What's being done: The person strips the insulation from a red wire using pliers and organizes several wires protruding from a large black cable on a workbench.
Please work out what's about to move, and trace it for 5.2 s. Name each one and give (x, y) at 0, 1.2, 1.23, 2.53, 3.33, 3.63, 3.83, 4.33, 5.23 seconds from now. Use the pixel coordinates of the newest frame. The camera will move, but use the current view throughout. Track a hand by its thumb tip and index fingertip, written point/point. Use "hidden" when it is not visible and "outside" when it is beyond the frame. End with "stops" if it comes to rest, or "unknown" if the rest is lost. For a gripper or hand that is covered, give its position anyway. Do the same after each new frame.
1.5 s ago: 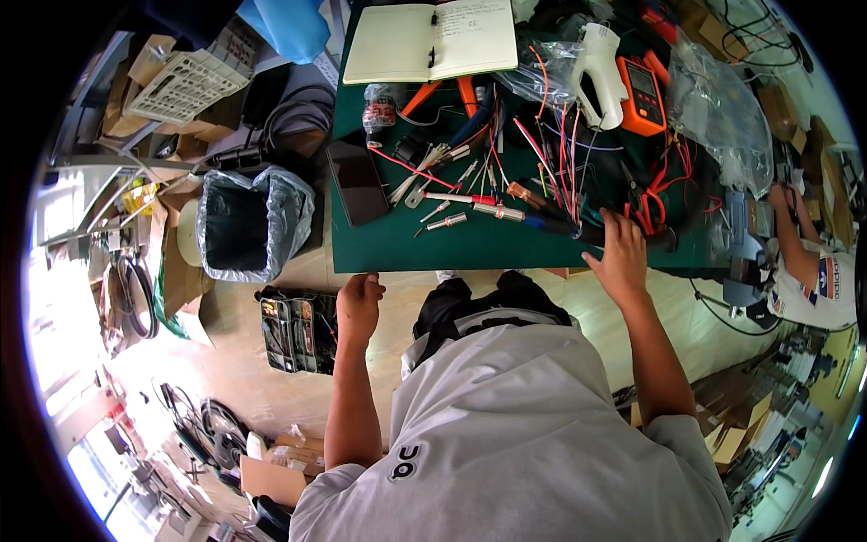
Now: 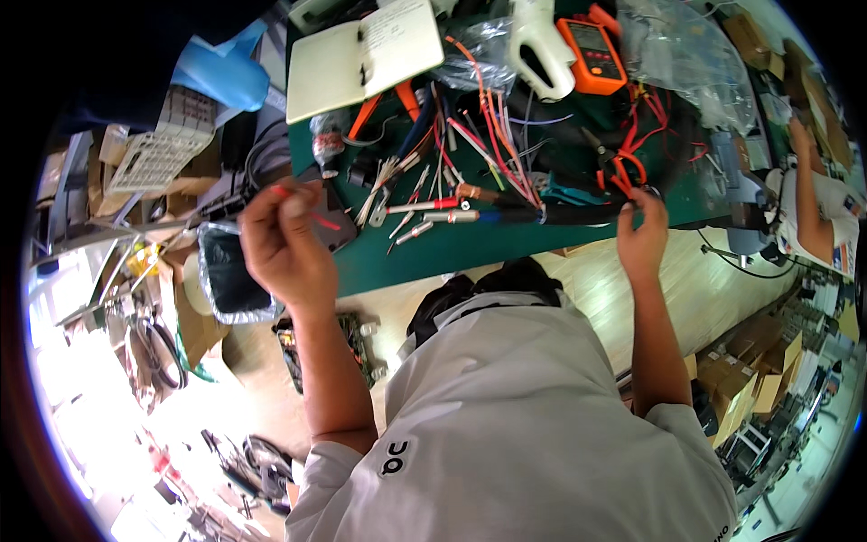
short red wire: (306, 207) (391, 317) (394, 312) (331, 300) (302, 305) (320, 328) (316, 333) (186, 319) (190, 329)
teal-handled wire stripping pliers: (564, 190) (641, 133) (655, 130) (316, 317) (320, 348) (331, 372) (330, 379) (332, 374) (322, 382)
left hand: (291, 198)/(282, 186) (414, 325)/(417, 311) (421, 322)/(422, 307) (312, 356)/(302, 332) (259, 376)/(276, 351) (276, 387)/(289, 369) (276, 390)/(293, 375) (148, 361)/(144, 364) (150, 377)/(148, 380)
right hand: (629, 206)/(635, 191) (631, 157)/(629, 146) (642, 158)/(637, 147) (335, 422)/(276, 323) (389, 354)/(320, 293) (389, 361)/(321, 315) (387, 368)/(318, 327) (382, 377)/(347, 339) (370, 383)/(338, 356)

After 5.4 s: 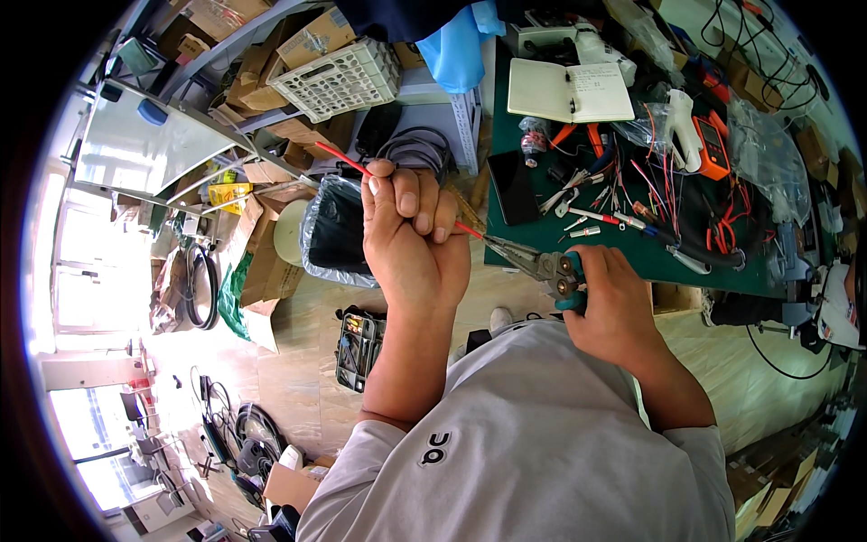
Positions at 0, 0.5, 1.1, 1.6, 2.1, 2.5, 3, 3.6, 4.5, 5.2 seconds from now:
short red wire: (402, 191) (403, 187) (403, 185) (397, 188) (400, 189) (445, 147) (419, 178) (391, 213) (412, 221) (402, 206)
teal-handled wire stripping pliers: (558, 271) (559, 267) (556, 265) (556, 265) (556, 269) (541, 236) (539, 215) (480, 261) (483, 271) (502, 262)
left hand: (372, 173)/(384, 165) (374, 169)/(386, 162) (373, 166)/(385, 158) (368, 172)/(380, 165) (364, 173)/(382, 167) (422, 118)/(439, 127) (452, 113)/(456, 118) (348, 180)/(355, 180) (385, 199)/(381, 201) (386, 194)/(410, 194)
right hand: (573, 302)/(578, 256) (574, 299)/(578, 248) (570, 303)/(576, 256) (569, 300)/(574, 249) (566, 303)/(571, 256) (563, 282)/(572, 250) (554, 266)/(562, 246) (503, 294)/(514, 271) (506, 302)/(517, 280) (527, 294)/(534, 268)

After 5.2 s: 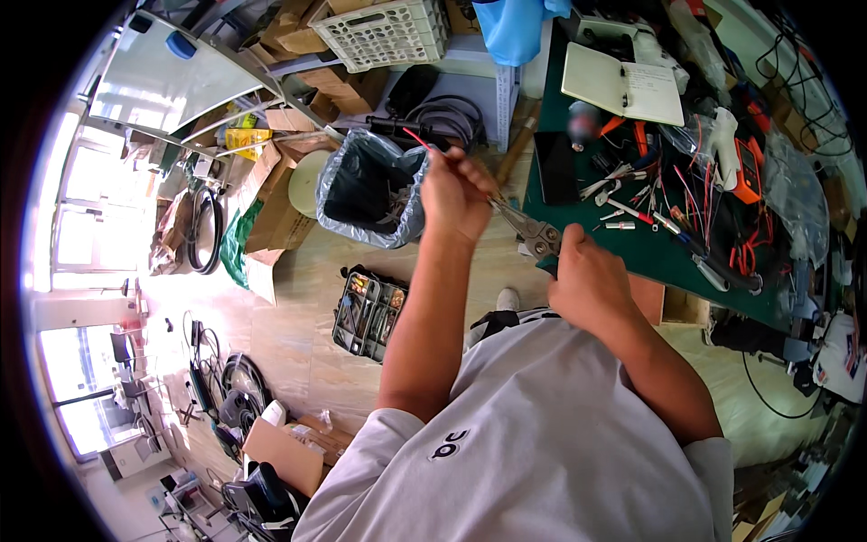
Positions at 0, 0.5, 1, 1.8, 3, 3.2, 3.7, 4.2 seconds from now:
short red wire: (448, 164) (444, 195) (463, 212) (445, 151) (536, 244) (541, 245) (554, 239) (560, 240)
teal-handled wire stripping pliers: (543, 240) (530, 253) (529, 261) (576, 254) (592, 261) (597, 259) (601, 260) (605, 260)
left hand: (430, 150)/(458, 154) (432, 174)/(431, 180) (427, 188)/(421, 186) (471, 194)/(452, 177) (529, 251)/(535, 245) (533, 250)/(539, 246) (544, 245)/(541, 257) (547, 251)/(537, 247)
right hand: (564, 276)/(575, 251) (555, 285)/(562, 261) (553, 293)/(560, 269) (591, 298)/(592, 253) (610, 288)/(611, 214) (613, 288)/(617, 213) (614, 288)/(619, 228) (619, 282)/(624, 230)

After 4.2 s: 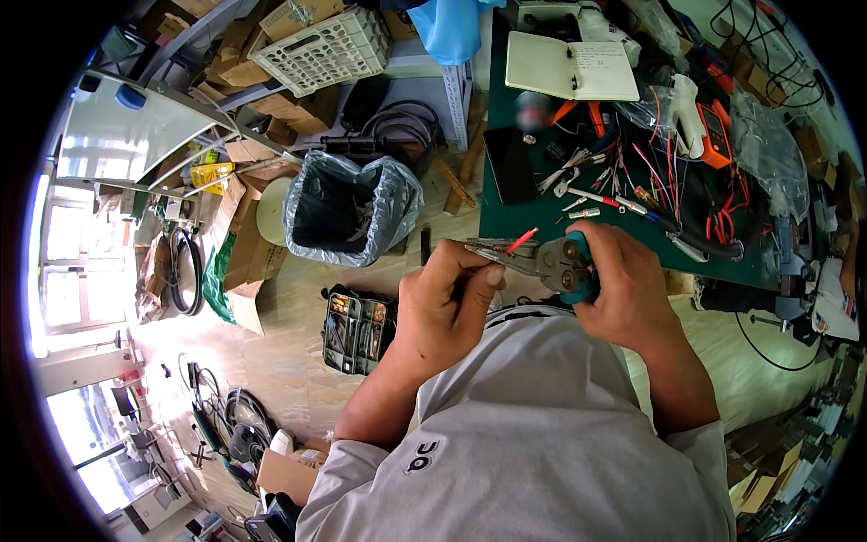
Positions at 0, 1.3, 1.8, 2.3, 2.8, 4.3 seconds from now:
short red wire: (508, 252) (519, 267) (520, 276) (519, 274) (532, 285) (567, 307)
teal-handled wire stripping pliers: (561, 264) (571, 273) (572, 274) (572, 276) (577, 297) (616, 300)
left hand: (494, 268)/(483, 265) (505, 280)/(496, 281) (509, 286)/(505, 288) (506, 284)/(506, 296) (518, 299)/(522, 295) (540, 320)/(564, 295)
right hand: (580, 283)/(577, 230) (591, 288)/(586, 238) (594, 282)/(586, 227) (593, 283)/(585, 233) (585, 318)/(574, 245) (610, 289)/(604, 248)

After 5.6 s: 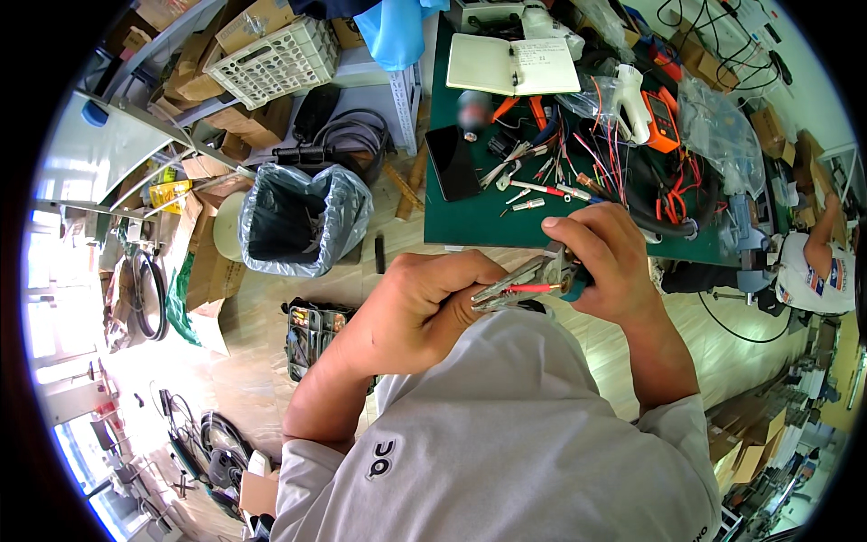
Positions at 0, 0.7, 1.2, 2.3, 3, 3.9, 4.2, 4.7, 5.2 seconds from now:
short red wire: (507, 289) (473, 282) (481, 271) (492, 270) (449, 291) (300, 378) (296, 381) (306, 321) (299, 321)
teal-handled wire stripping pliers: (555, 271) (558, 264) (553, 253) (549, 268) (511, 284) (247, 168) (292, 266) (376, 271) (424, 242)
left hand: (478, 296)/(498, 287) (504, 292)/(501, 269) (476, 279)/(495, 258) (479, 274)/(467, 279) (428, 303)/(429, 307) (300, 374)/(311, 374) (294, 384)/(303, 376) (305, 328)/(312, 325) (313, 313)/(305, 306)
right hand: (557, 263)/(547, 222) (565, 258)/(550, 212) (558, 244)/(544, 198) (543, 288)/(531, 231) (517, 303)/(490, 252) (265, 181)/(237, 160) (315, 263)/(270, 261) (416, 278)/(353, 259) (467, 201)/(387, 190)

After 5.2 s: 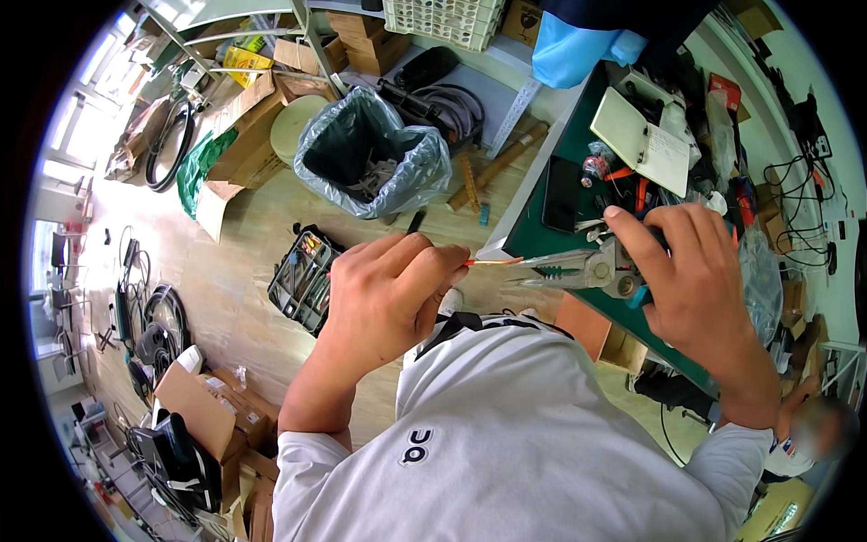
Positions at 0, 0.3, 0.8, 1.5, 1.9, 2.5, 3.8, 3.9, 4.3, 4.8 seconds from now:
short red wire: (431, 267) (430, 271) (439, 270) (446, 267) (446, 269) (446, 259) (465, 315) (469, 349) (463, 361) (485, 341)
teal-handled wire stripping pliers: (608, 268) (632, 275) (632, 279) (638, 285) (637, 287) (636, 281) (686, 354) (690, 389) (680, 406) (698, 396)
left hand: (447, 267)/(455, 256) (462, 274)/(473, 261) (475, 276)/(481, 258) (480, 275)/(486, 258) (479, 278)/(485, 261) (496, 274)/(498, 263) (530, 365)/(522, 333) (516, 385)/(513, 364) (474, 358)/(464, 346) (450, 312)/(437, 300)
right hand: (650, 257)/(618, 214) (677, 271)/(646, 217) (667, 267)/(648, 222) (642, 310)/(655, 231) (677, 297)/(654, 231) (658, 278)/(655, 231) (738, 320)/(727, 287) (735, 333)/(727, 319) (729, 368)/(721, 358) (736, 362)/(738, 336)

